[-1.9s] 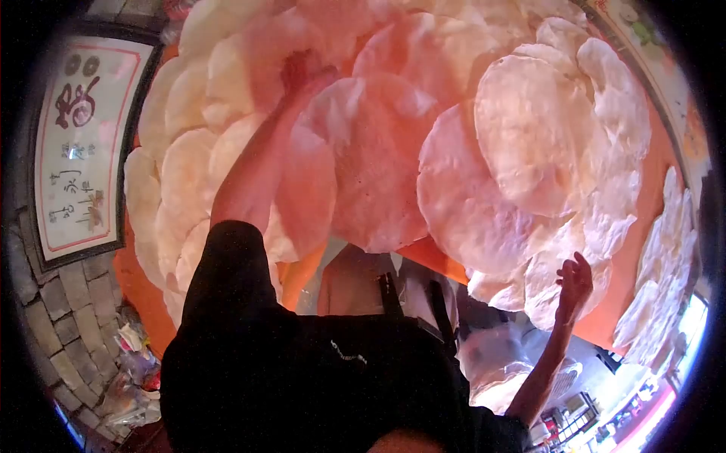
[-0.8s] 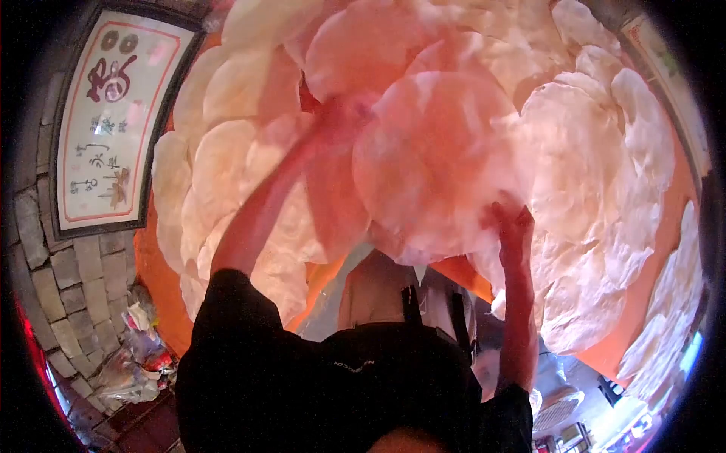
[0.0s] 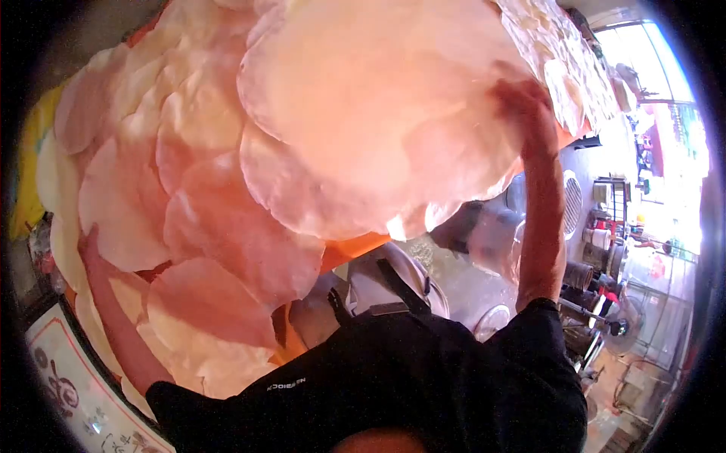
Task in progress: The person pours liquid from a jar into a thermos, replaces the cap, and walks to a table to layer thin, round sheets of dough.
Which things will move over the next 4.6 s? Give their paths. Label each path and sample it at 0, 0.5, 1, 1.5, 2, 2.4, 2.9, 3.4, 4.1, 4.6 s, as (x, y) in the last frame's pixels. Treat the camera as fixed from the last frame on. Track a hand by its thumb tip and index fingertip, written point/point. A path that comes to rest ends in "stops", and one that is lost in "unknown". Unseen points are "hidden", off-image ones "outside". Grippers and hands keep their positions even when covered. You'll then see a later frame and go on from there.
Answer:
thin round dough sheet: (380, 91) (298, 91) stops
thin round dough sheet: (125, 204) (89, 159) (258, 126) (290, 225) (308, 213) (302, 210) (329, 168) (224, 261) (226, 287) (203, 242)
right hand: (502, 88)/(493, 74) (479, 130)/(481, 118) (455, 102)/(450, 88) (279, 270)/(271, 230) (353, 205)/(348, 192) (348, 210)/(344, 192) (389, 161)/(379, 145) (256, 306)/(247, 291) (254, 295)/(250, 291) (242, 44)/(234, 46)

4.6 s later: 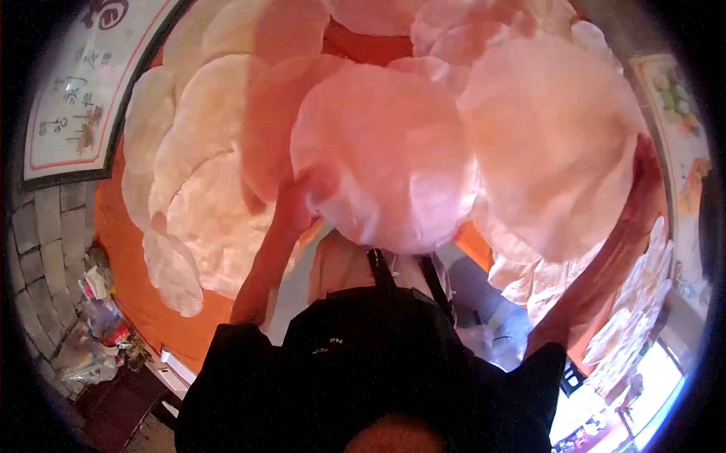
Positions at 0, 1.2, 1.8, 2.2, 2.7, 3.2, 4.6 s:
thin round dough sheet: (550, 142) (382, 65) (374, 34) stops
thin round dough sheet: (383, 156) (371, 189) (368, 189) (387, 241) (378, 245) (201, 278) (227, 222)
left hand: (309, 173)/(318, 168) (297, 207)/(308, 200) (314, 217)/(324, 206) (345, 275)/(363, 248) (271, 292)/(282, 276) (170, 321)/(169, 310) (368, 326)/(375, 305)
right hand: (627, 128)/(615, 113) (440, 56)/(438, 49) (449, 142)/(458, 128) (458, 223)/(459, 212) (484, 226)/(498, 189) (230, 265)/(230, 240) (440, 347)/(448, 337)

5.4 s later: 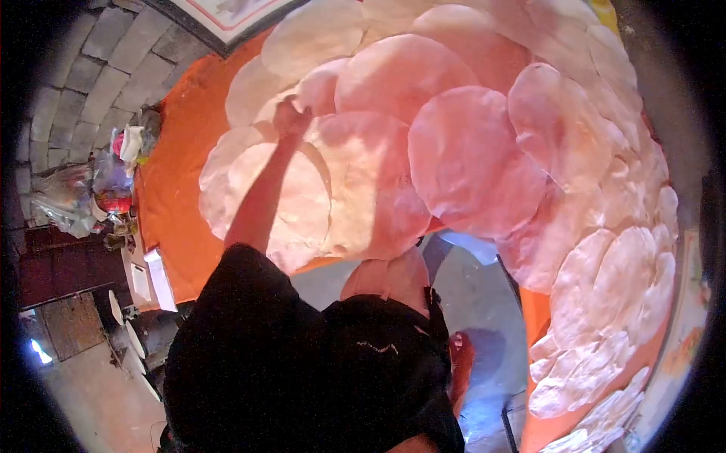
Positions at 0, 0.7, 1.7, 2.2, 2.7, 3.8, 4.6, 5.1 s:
thin round dough sheet: (391, 79) (379, 65) (582, 311) (593, 309) (612, 323) hidden (591, 374) (591, 374)
thin round dough sheet: hidden hidden hidden hidden (527, 261) (612, 306) (616, 290) (616, 290)
left hand: (310, 106)/(296, 97) (263, 43)/(269, 44) (577, 290)/(576, 279) (571, 301)/(572, 297) (552, 258)/(549, 256) (602, 318)/(594, 319) (555, 317)/(551, 315) (502, 324)/(513, 323)
right hand: (450, 339)/(457, 332) (468, 325)/(476, 318) (532, 381)/(543, 376) (582, 336)/(586, 334) (612, 370)/(615, 366) (618, 388)/(622, 383) (504, 370)/(510, 368) (468, 398)/(472, 399)

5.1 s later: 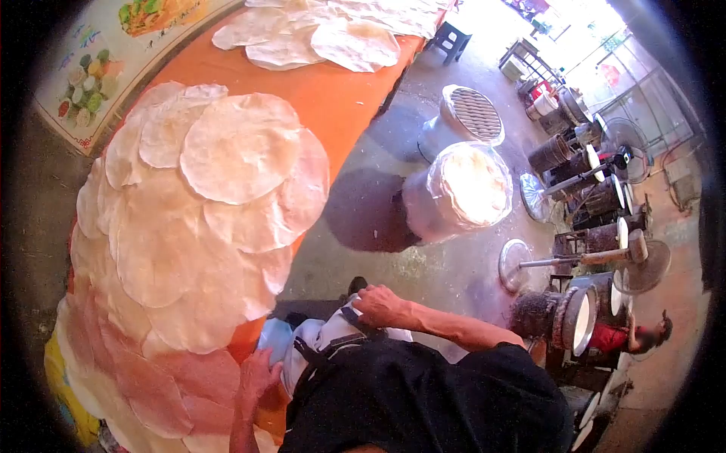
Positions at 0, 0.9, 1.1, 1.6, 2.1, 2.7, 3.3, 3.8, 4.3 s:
thin round dough sheet: (240, 147) (240, 149) (237, 145) (233, 149) (234, 145) (237, 144) (194, 174) (188, 219) (209, 213)
thin round dough sheet: (159, 238) (159, 238) (159, 238) (154, 236) (176, 239) (185, 247) (188, 268) (190, 297) hidden
left hand: (279, 365)/(270, 348) (227, 280)/(216, 270) (201, 278)/(186, 268) (173, 259)/(171, 260) (219, 254)/(211, 254) (174, 299)/(170, 299) (188, 295)/(192, 282) (202, 312)/(197, 311) (196, 355)/(194, 357)
right hand: (363, 316)/(362, 306) (250, 204)/(248, 194) (252, 159)/(248, 158) (230, 206)/(223, 183) (228, 189)/(224, 176) (221, 197)/(214, 179) (196, 226)/(192, 224) (125, 222)/(132, 216) (282, 131)/(290, 112)

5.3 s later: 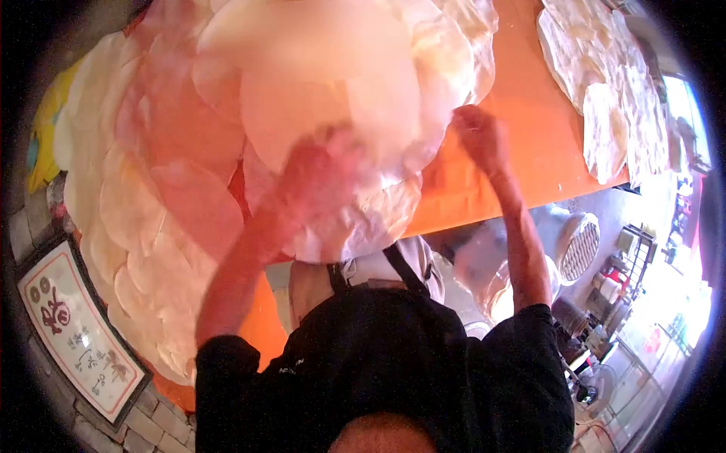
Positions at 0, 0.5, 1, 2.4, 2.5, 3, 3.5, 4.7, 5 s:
thin round dough sheet: (431, 96) (360, 110) (360, 110) hidden hidden hidden hidden hidden hidden
thin round dough sheet: hidden (453, 8) outside (388, 122) (388, 122) (412, 130) (401, 83) (372, 79) (372, 79)
thin round dough sheet: (352, 224) (352, 224) (352, 224) (352, 224) (352, 224) (311, 251) (188, 233) hidden hidden
left hand: (342, 167)/(346, 137) (344, 199)/(335, 170) (341, 225)/(336, 199) (263, 231)/(240, 220) (267, 230)/(247, 218) (258, 232)/(248, 203) (127, 262)/(118, 234) (354, 192)/(370, 177) (216, 84)/(205, 76)
right hand: (451, 124)/(455, 113) (475, 20)/(478, 28) unknown

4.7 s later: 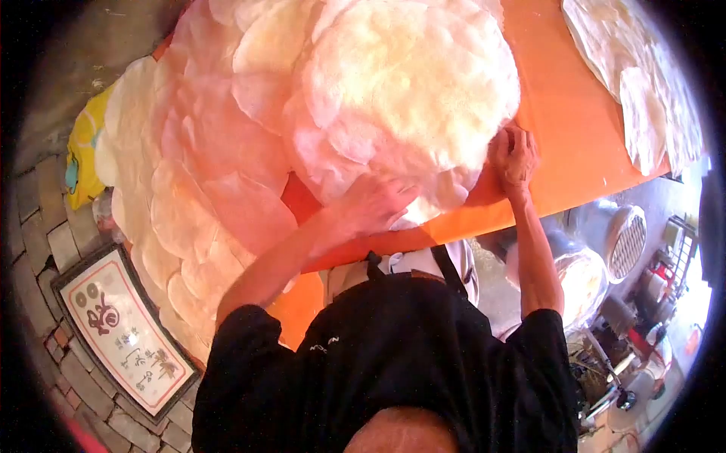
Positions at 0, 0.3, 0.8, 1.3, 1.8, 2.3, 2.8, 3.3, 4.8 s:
thin round dough sheet: (272, 62) (268, 59) (201, 46) (380, 61) (320, 34) (320, 34) (320, 34) hidden hidden
thin round dough sheet: hidden hidden hidden outside outside (404, 53) (409, 113) (409, 113) hidden
thin round dough sheet: hidden hidden hidden hidden hidden hidden outside (286, 13) (337, 40)
left hand: (402, 200)/(416, 185) (257, 101)/(244, 95) (161, 38)/(157, 27) (318, 43)/(310, 36) outside (417, 121)/(457, 101) (368, 155)/(359, 129) (247, 35)/(243, 42) (298, 81)/(293, 70)
right hand: (503, 133)/(509, 129) (504, 132)/(508, 128) (505, 132)/(508, 127) (505, 133)/(510, 128) (505, 134)/(509, 129) (506, 135)/(510, 130) (531, 56)/(537, 53) outside outside

